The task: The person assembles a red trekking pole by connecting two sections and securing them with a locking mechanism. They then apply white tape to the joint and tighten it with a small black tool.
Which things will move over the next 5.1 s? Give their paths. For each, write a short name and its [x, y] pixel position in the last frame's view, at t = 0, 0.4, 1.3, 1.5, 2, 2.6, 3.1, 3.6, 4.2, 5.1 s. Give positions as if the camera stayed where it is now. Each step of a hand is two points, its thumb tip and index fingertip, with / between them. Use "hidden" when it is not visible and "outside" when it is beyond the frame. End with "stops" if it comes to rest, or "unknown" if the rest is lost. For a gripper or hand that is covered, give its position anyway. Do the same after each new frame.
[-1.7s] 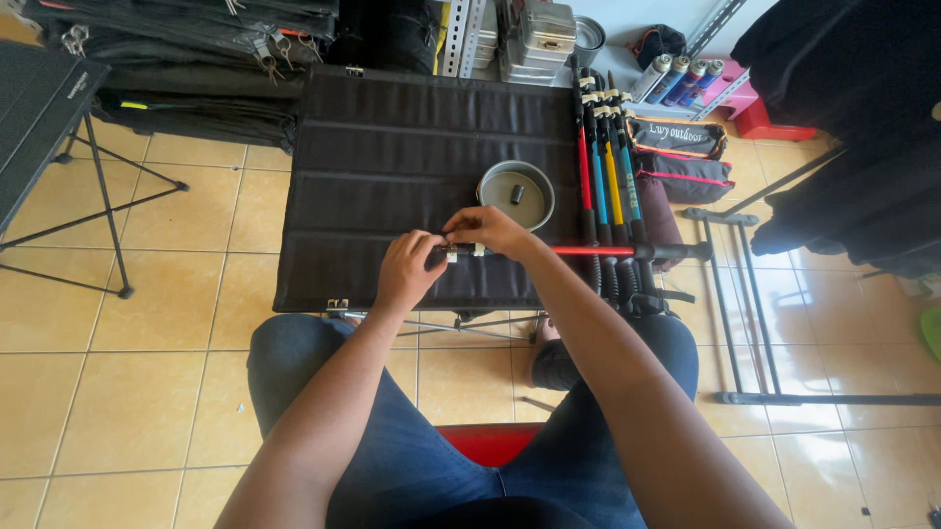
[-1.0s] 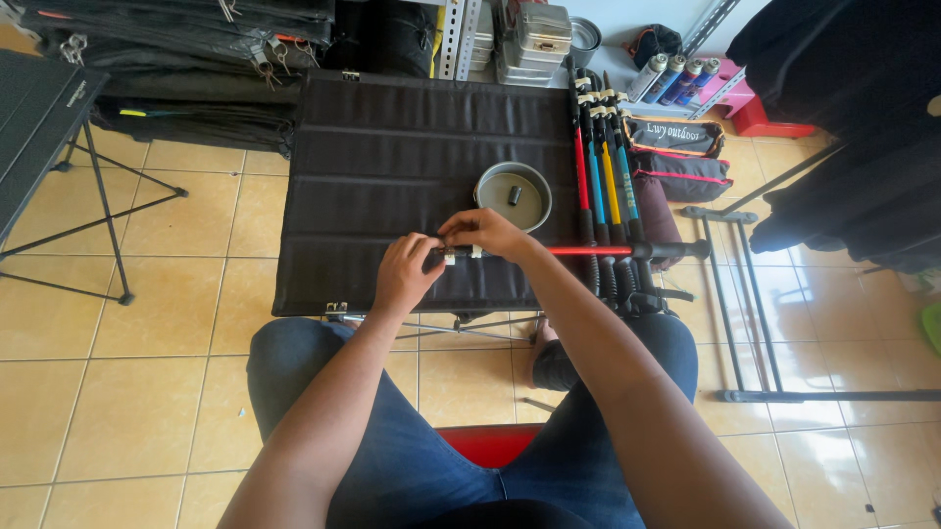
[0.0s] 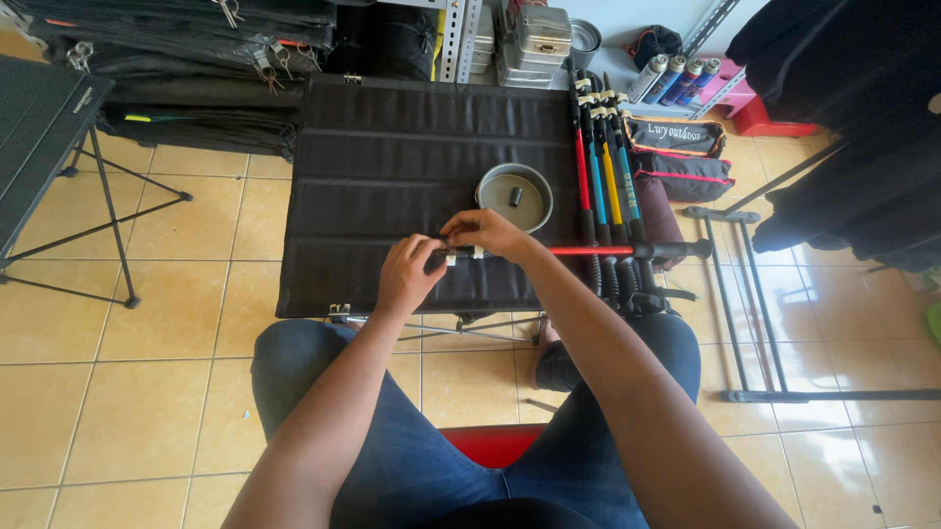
right hand: [447, 245]/[440, 232] [444, 241]/[439, 231] [444, 246]/[438, 235] [444, 246]/[438, 235] [445, 245]/[442, 237] [444, 244]/[440, 236] [452, 250]/[448, 245] [462, 270]/[455, 251] [449, 245]/[444, 240] [449, 242]/[449, 243]

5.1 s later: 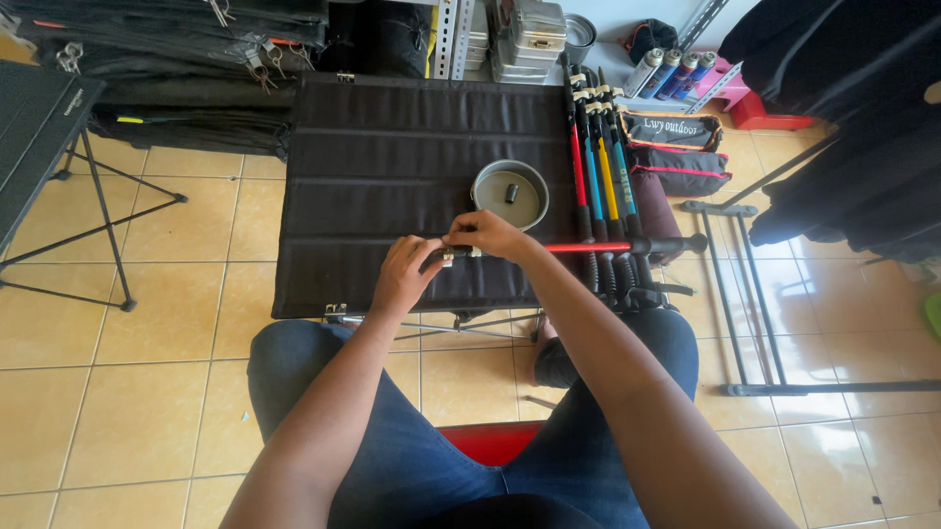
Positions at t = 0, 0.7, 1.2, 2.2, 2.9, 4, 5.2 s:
left hand: [446, 261]/[445, 245] [439, 256]/[440, 244] [440, 257]/[440, 245] [441, 264]/[435, 252] [442, 259]/[435, 253] [441, 260]/[435, 246] [414, 234]/[409, 225]
right hand: [445, 240]/[446, 242] [447, 262]/[446, 231] [442, 275]/[455, 249] [441, 268]/[450, 252] [442, 256]/[447, 253] [444, 263]/[446, 240] [504, 190]/[512, 179]

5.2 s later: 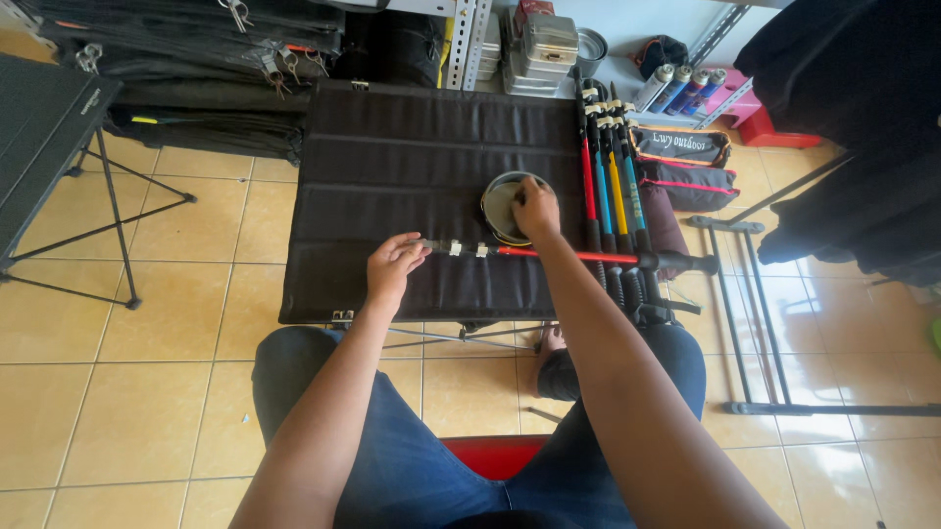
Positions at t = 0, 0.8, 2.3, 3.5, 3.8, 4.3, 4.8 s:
red trekking pole: [562, 254] [562, 259] [555, 256] [556, 252] [551, 252] [550, 242] [575, 153]
small black rubber tip cap: [520, 195] [430, 240] [400, 248] [407, 246] [408, 244] [403, 219] [530, 25]
left hand: [423, 244]/[418, 234] [432, 245]/[423, 233] [405, 242]/[401, 236] [404, 240]/[402, 237] [403, 238]/[400, 234] [411, 245]/[395, 225] [446, 285]/[439, 247]
right hand: [514, 201]/[522, 190] [425, 253]/[421, 228] [456, 259]/[454, 249] [493, 265]/[481, 233] [562, 263]/[561, 247] [583, 252]/[584, 243] [582, 195]/[587, 189]

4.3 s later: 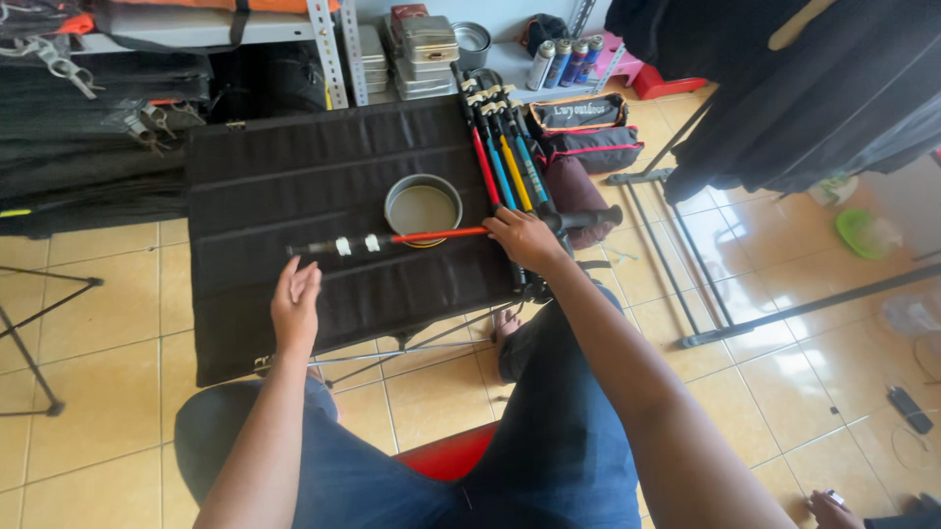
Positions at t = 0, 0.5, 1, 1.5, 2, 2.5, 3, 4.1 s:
red trekking pole: [448, 234] [453, 145] [468, 165] [465, 171] [465, 176] stops
small black rubber tip cap: [296, 250] [371, 34] [448, 66] [442, 77] stops
left hand: [317, 272]/[297, 257] [365, 302]/[348, 267] stops
right hand: [486, 235]/[486, 226] [474, 182]/[478, 175] [466, 178]/[472, 179] [465, 198]/[471, 188] [471, 197]/[471, 190] [462, 211]/[474, 191] [465, 204]/[472, 199] [436, 219]/[441, 210]

